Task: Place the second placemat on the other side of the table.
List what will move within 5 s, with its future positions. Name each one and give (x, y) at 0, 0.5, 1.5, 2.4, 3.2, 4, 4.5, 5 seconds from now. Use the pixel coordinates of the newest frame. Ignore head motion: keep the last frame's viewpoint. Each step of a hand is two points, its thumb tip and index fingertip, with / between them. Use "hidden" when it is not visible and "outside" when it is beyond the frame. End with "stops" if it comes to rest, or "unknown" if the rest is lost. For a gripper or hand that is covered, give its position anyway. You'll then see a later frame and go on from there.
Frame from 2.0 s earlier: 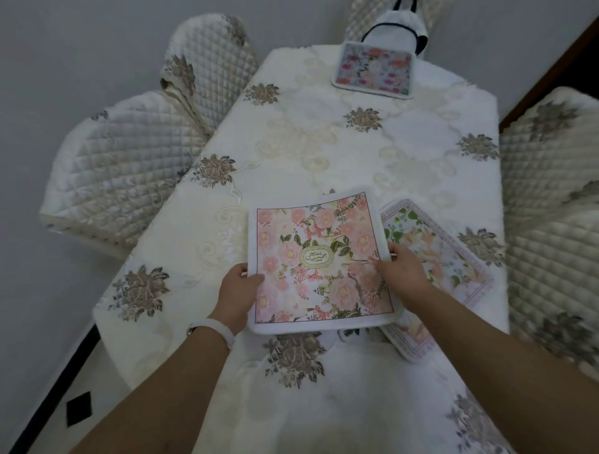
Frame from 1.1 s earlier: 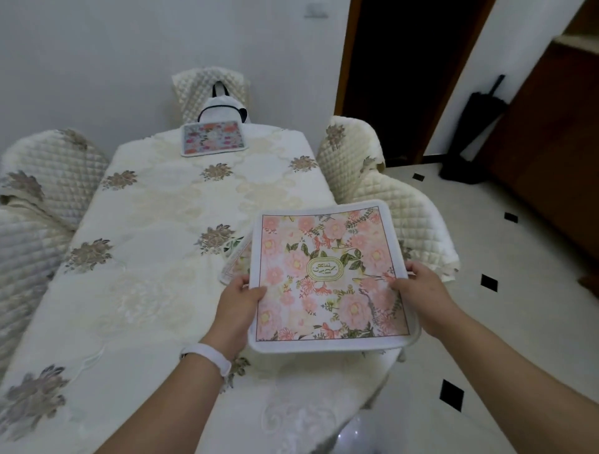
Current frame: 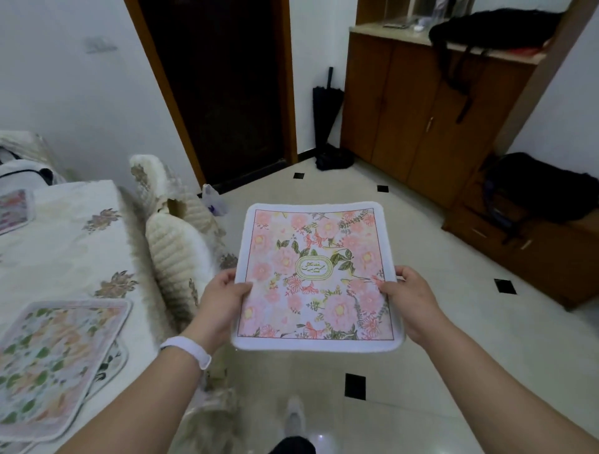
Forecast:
pink rose-patterned placemat: (315, 272) (309, 197) (256, 139) (118, 154) (82, 213) (76, 232) (86, 242) (87, 236)
left hand: (248, 286)/(250, 277) (263, 208)/(263, 205) (231, 149)/(229, 149) (92, 161)/(89, 161) (83, 208)/(78, 213) (102, 220)/(95, 224) (115, 234)/(99, 236) (100, 236)/(90, 240)
right hand: (381, 285)/(380, 275) (356, 200)/(355, 194) (288, 123)/(286, 119) (145, 125)/(140, 120) (84, 177)/(77, 178) (100, 202)/(94, 206) (90, 201)/(87, 204) (106, 197)/(103, 198)

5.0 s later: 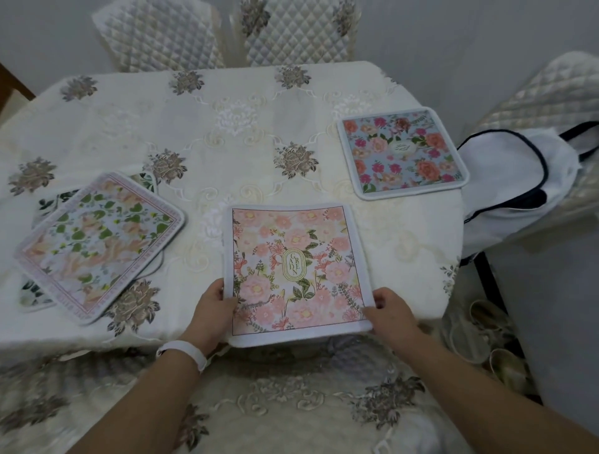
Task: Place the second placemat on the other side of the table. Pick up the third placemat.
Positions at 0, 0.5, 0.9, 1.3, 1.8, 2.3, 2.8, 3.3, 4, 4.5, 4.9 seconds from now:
left hand: (235, 297)/(239, 282) (246, 354)/(232, 306) (247, 348)/(233, 305) (247, 341)/(235, 302) (249, 339)/(235, 302) (230, 355)/(218, 327) outside outside outside outside outside
right hand: (364, 309)/(365, 303) (359, 336)/(365, 301) (361, 337)/(365, 303) (362, 328)/(366, 295) (363, 328)/(367, 296) (347, 314)/(344, 282) (200, 413)/(191, 366) outside outside outside outside

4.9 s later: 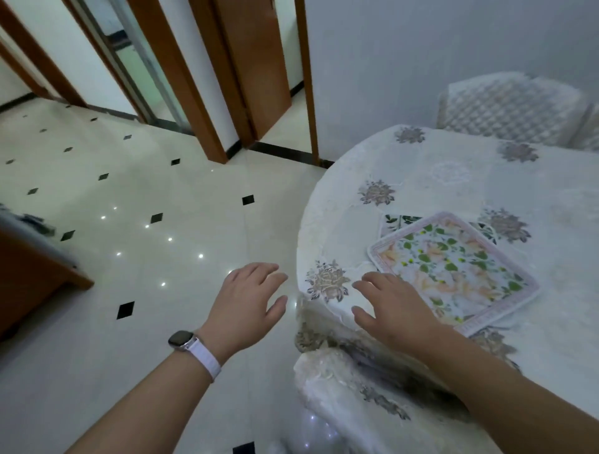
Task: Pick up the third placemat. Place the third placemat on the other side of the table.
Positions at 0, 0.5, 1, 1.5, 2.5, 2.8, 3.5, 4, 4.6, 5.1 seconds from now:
peach lily and green leaf placemat with lettered border: (451, 270) (451, 270) (441, 270) (443, 278) (420, 248) (389, 224) (300, 180) (247, 148) (262, 124) (308, 90)
left hand: (281, 298)/(280, 282) (346, 265)/(350, 259) (361, 246)/(366, 237) (386, 234)/(385, 234) (357, 210)/(360, 209) (320, 200)/(324, 198) (236, 174)/(237, 171) (191, 143)/(192, 140) (217, 116)/(218, 114) (270, 79)/(271, 77)
right hand: (355, 307)/(354, 285) (405, 301)/(417, 289) (423, 319)/(445, 324) (467, 316)/(472, 320) (439, 288)/(445, 281) (415, 259)/(419, 252) (320, 192)/(319, 183) (254, 146)/(253, 140) (273, 119)/(275, 114) (325, 81)/(324, 75)

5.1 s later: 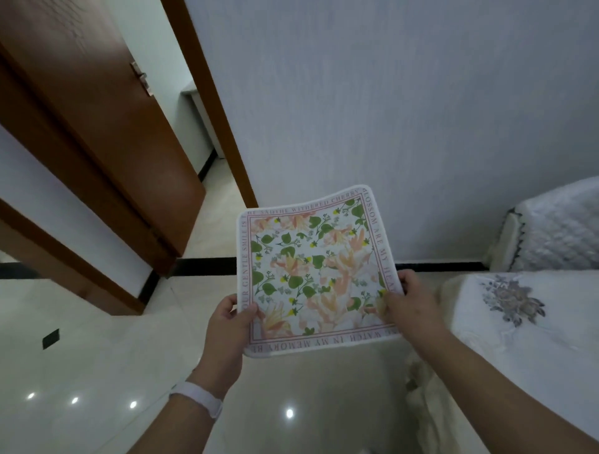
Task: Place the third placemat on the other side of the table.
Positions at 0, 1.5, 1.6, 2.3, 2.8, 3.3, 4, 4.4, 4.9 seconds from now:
peach lily and green leaf placemat with lettered border: (314, 272) (453, 144) (469, 141) outside outside outside outside outside outside
left hand: (253, 307)/(254, 301) (409, 143)/(411, 140) (423, 139)/(425, 136) (571, 121)/(575, 119) outside outside outside outside outside
right hand: (391, 293)/(384, 283) (482, 179)/(488, 170) (498, 175)/(504, 167) outside outside outside outside outside outside

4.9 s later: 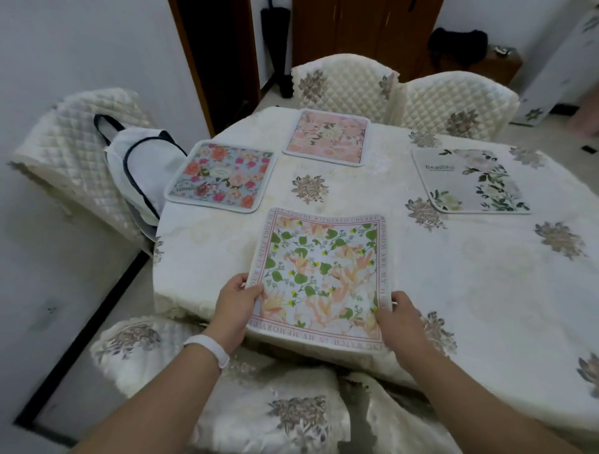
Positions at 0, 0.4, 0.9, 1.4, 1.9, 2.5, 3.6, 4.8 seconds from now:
peach lily and green leaf placemat with lettered border: (321, 278) (300, 282) (310, 274) (292, 292) (299, 287) (296, 281) (286, 277) (288, 275)
left hand: (259, 286)/(263, 283) (239, 288)/(241, 285) (291, 320)/(289, 304) (229, 321)/(243, 301) (230, 288)/(232, 285) (253, 302)/(259, 284) (231, 269)/(227, 253) (229, 314)/(227, 270)
right hand: (380, 307)/(378, 299) (347, 312)/(346, 305) (324, 321)/(335, 311) (348, 304)/(349, 299) (343, 315)/(339, 306) (302, 323)/(303, 317) (330, 319)/(332, 317) (316, 337)/(328, 307)

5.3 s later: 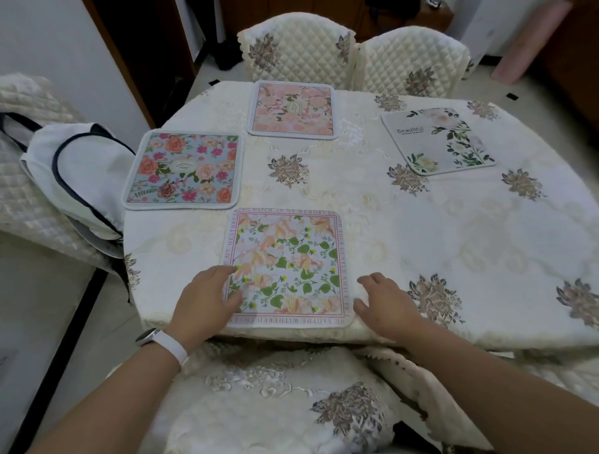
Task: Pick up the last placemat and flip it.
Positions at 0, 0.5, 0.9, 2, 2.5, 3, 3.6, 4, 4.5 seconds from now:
left hand: (240, 289)/(234, 267) (339, 285)/(327, 262) (496, 277)/(459, 252) outside outside outside outside outside/(579, 72) (554, 21)/(533, 27)
right hand: (355, 297)/(359, 276) (427, 271)/(424, 248) (570, 259)/(551, 236) outside outside outside outside outside (568, 5)/(553, 2)

